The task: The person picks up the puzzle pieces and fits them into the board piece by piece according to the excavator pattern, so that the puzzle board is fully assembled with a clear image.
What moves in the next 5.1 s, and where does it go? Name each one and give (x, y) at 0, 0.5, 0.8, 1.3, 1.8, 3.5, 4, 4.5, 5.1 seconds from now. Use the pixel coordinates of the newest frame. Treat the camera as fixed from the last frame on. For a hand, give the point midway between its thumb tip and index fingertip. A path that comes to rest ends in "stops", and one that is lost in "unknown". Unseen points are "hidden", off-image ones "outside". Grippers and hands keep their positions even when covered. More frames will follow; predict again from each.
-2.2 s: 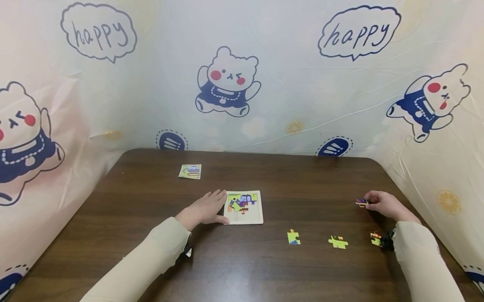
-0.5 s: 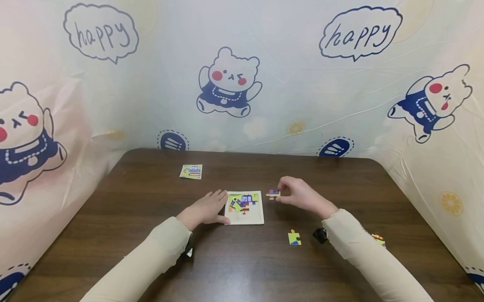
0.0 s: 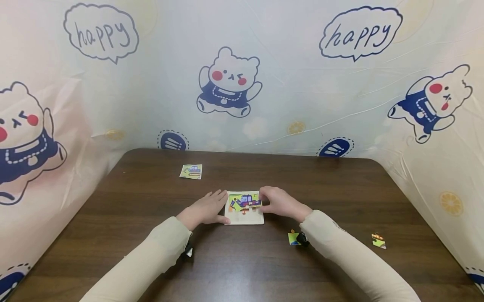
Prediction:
green and blue puzzle piece: (293, 238) (293, 238) (293, 238) (293, 238) (293, 238) (293, 238) (274, 225) (240, 217) (233, 216)
right hand: (252, 207) (249, 208) (247, 210) (247, 211) (256, 211) (290, 241) (271, 228) (237, 219) (230, 219)

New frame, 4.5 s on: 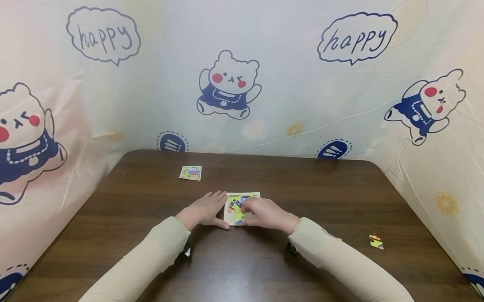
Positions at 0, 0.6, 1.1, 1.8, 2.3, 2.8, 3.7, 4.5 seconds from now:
lime green puzzle piece with tabs: hidden (340, 243) (340, 243) (340, 243) (340, 243) (340, 243) (337, 243) (328, 232)
right hand: (237, 219) (230, 220) (227, 220) (227, 219) (245, 209) (286, 215) (332, 245) (323, 235)

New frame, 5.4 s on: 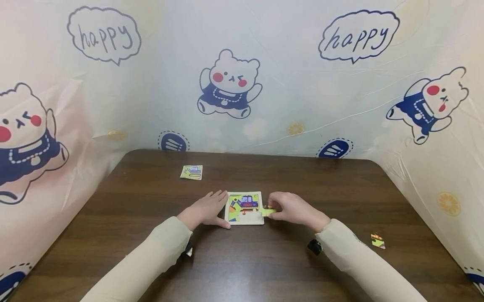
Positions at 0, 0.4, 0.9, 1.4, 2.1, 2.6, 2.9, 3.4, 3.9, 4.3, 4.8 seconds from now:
lime green puzzle piece with tabs: (268, 211) (249, 213) (243, 215) stops
right hand: (263, 214) (246, 215) (240, 218) (239, 220) (238, 219) (239, 219) (251, 212) (309, 211) (354, 229) (373, 243) (376, 245)

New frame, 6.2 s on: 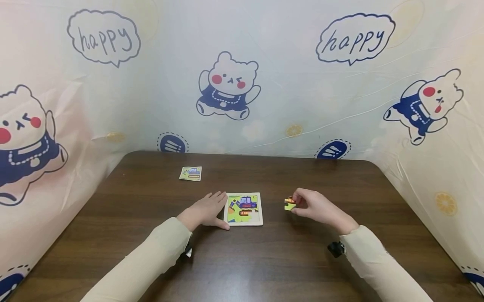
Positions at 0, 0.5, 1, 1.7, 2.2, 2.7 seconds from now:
green puzzle piece with red stripe: (290, 204) (260, 214) (254, 215) stops
right hand: (286, 209) (257, 216) (250, 218) (245, 219) stops

